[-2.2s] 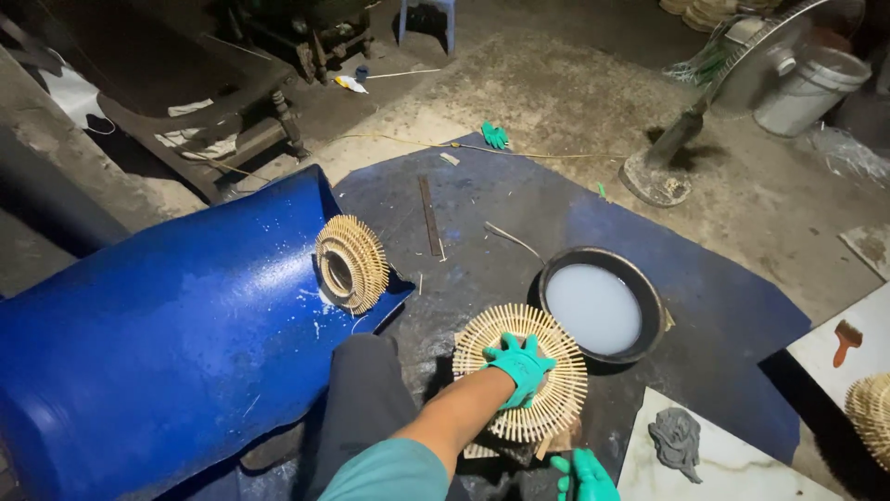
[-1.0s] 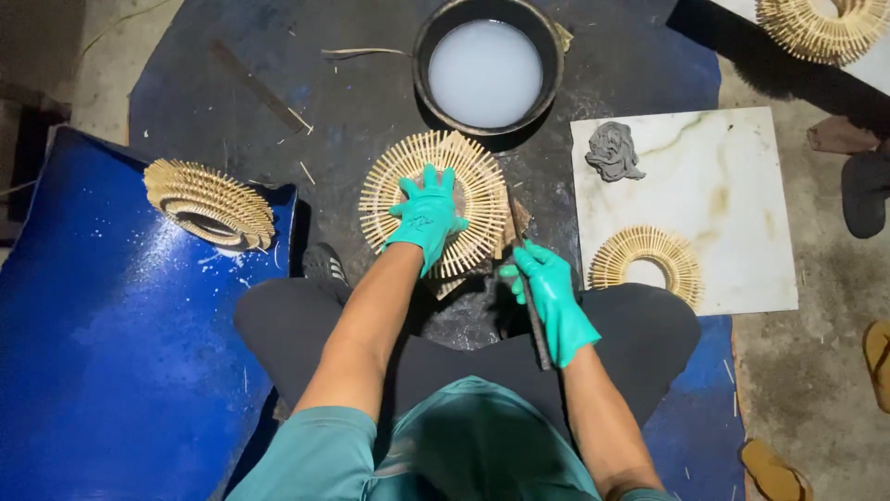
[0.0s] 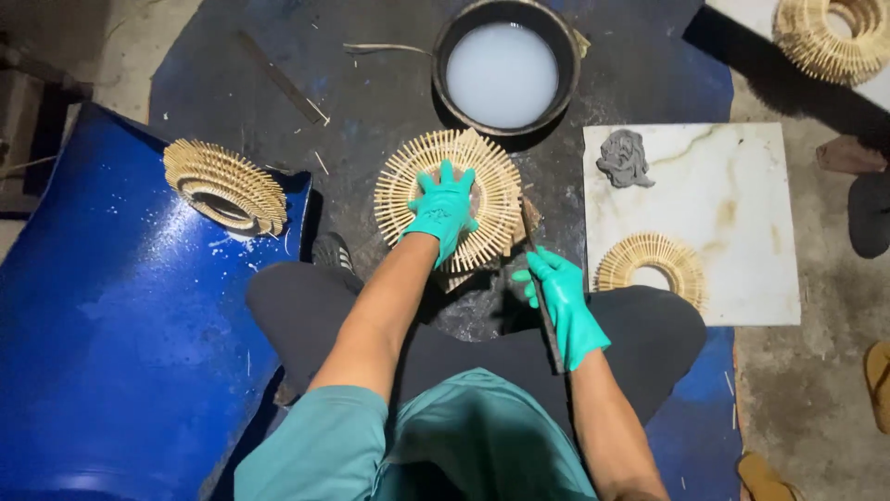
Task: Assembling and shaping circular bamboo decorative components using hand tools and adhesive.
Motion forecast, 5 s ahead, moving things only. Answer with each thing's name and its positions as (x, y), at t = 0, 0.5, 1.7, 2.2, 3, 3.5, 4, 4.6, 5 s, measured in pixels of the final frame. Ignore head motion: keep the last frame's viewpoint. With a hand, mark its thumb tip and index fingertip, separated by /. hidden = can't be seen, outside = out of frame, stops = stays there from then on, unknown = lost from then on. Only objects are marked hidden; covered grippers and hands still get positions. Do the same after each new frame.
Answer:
left hand: (476, 231)/(474, 174) (476, 229)/(476, 175) (462, 237)/(427, 180) (465, 230)/(422, 181) (469, 227)/(427, 182) (465, 235)/(433, 180) stops

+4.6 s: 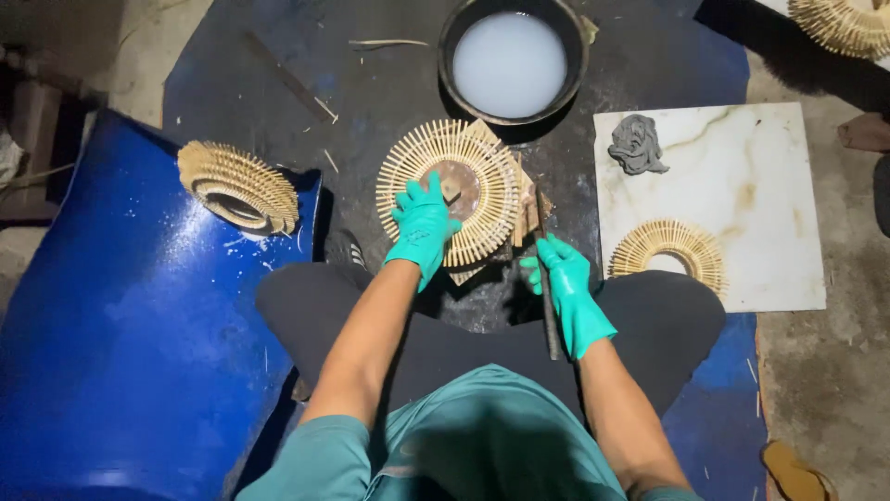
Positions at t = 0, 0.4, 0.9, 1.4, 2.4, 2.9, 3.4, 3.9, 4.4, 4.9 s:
left hand: (462, 224)/(435, 166) (465, 220)/(432, 164) (465, 221)/(433, 169) (464, 221)/(436, 167) (468, 215)/(441, 163) (471, 211)/(433, 165) (468, 218)/(440, 163) (464, 218)/(438, 163) (470, 215)/(430, 169) (473, 206)/(429, 168)

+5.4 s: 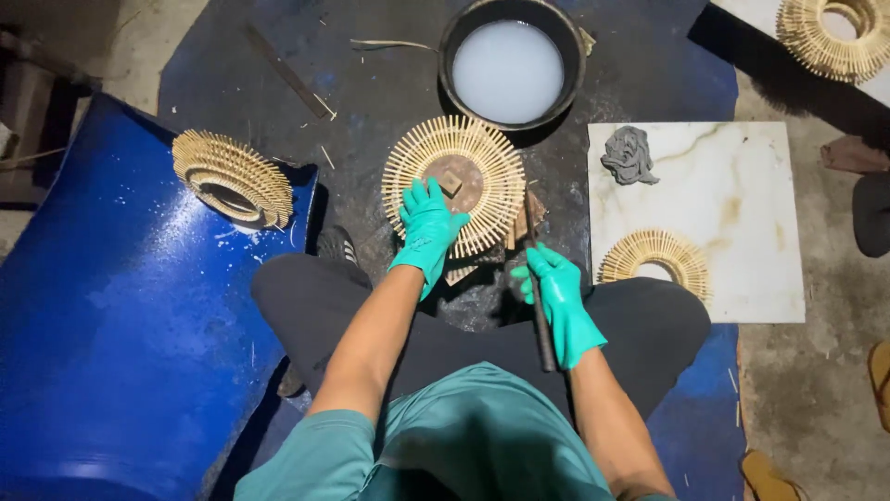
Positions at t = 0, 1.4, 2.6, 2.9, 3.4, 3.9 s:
spoked bamboo ring: (453, 186) (455, 191) (457, 183) (473, 181) (469, 181) (472, 164)
long dark metal tool: (538, 281) (549, 273) (538, 278) (586, 148) (553, 106) (586, 102)
left hand: (467, 219)/(428, 178) (454, 225)/(429, 190) (455, 217)/(423, 187) (422, 208)/(421, 201) stops
right hand: (530, 253)/(529, 246) (540, 240)/(534, 241) (539, 237)/(535, 233) (546, 162)/(557, 145) (511, 124)/(523, 103) (554, 113)/(556, 87)

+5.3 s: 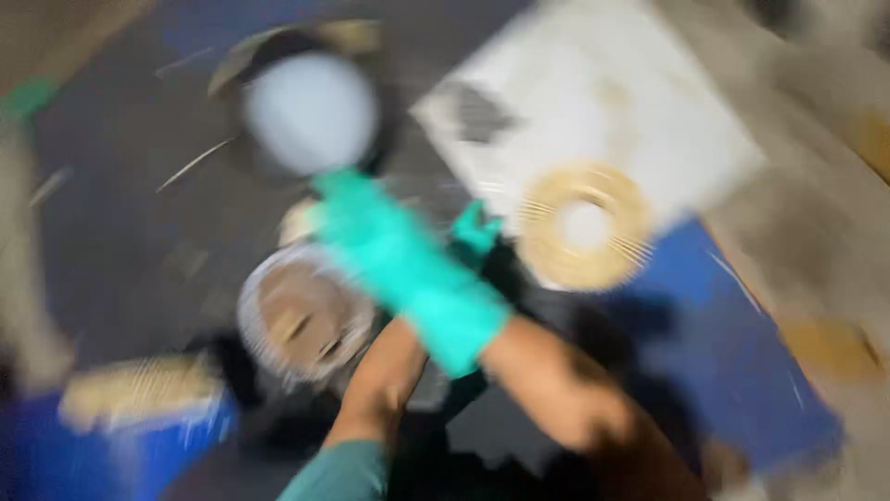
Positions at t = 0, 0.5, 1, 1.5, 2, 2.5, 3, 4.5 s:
long dark metal tool: hidden (385, 230) (348, 248) (342, 236) (357, 250) (438, 279) (488, 450) (450, 466)
spoked bamboo ring: (139, 404) (154, 385) (180, 370) (203, 403) (168, 360) (298, 313) (303, 291) (319, 302)
left hand: (491, 225)/(485, 206) (197, 327)/(169, 334) (214, 337)/(176, 366) (189, 435)/(183, 433) (159, 467)/(141, 455) (266, 409)/(247, 376) (276, 367)/(253, 349) (285, 373)/(263, 358)
right hand: (322, 239)/(322, 188) (367, 232)/(374, 199) (329, 252)/(342, 225) (332, 243)/(339, 219) (333, 264)/(335, 267) (403, 267)/(405, 259) (440, 414)/(428, 359) (392, 461)/(384, 438)

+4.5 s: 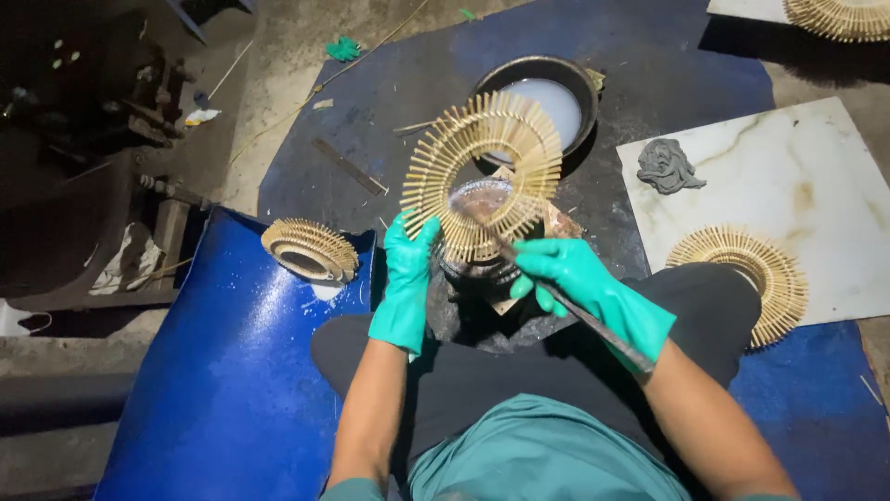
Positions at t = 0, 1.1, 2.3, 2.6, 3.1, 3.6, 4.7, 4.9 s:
right hand: (514, 253)/(504, 256) (520, 257)/(508, 245) (518, 256)/(508, 246) (520, 250)/(507, 239) (518, 257)/(507, 247) (518, 247)/(504, 238) (520, 245)/(503, 235) (525, 241)/(518, 228)

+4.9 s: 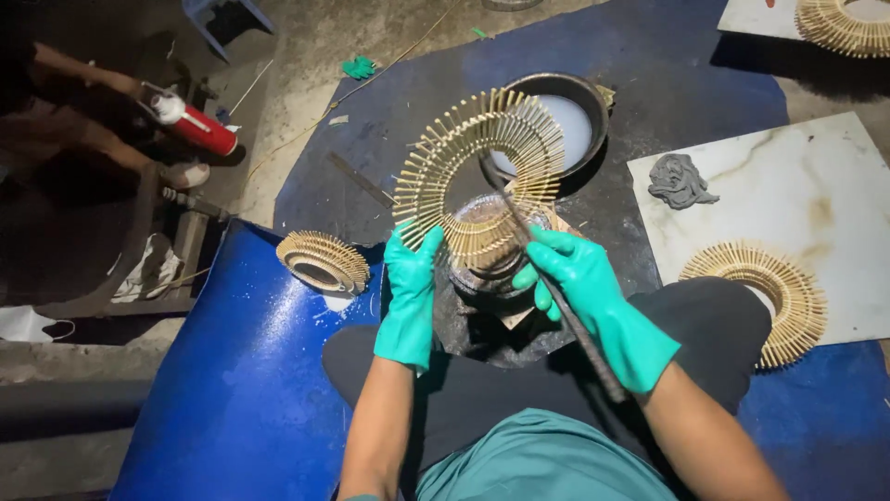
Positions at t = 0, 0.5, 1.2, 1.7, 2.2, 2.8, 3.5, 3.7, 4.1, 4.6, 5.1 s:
long dark metal tool: (555, 289) (549, 295) (561, 309) (542, 299) (556, 314) (545, 291) (562, 311) (576, 319) (552, 287) (557, 296) (552, 295)
right hand: (530, 252)/(523, 239) (524, 271)/(512, 256) (525, 269)/(510, 258) (522, 268)/(508, 258) (521, 262)/(509, 257) (522, 261)/(506, 251) (519, 274)/(504, 267) (526, 270)/(512, 257) (528, 251)/(509, 246) (523, 261)/(508, 251) (524, 269)/(511, 260)

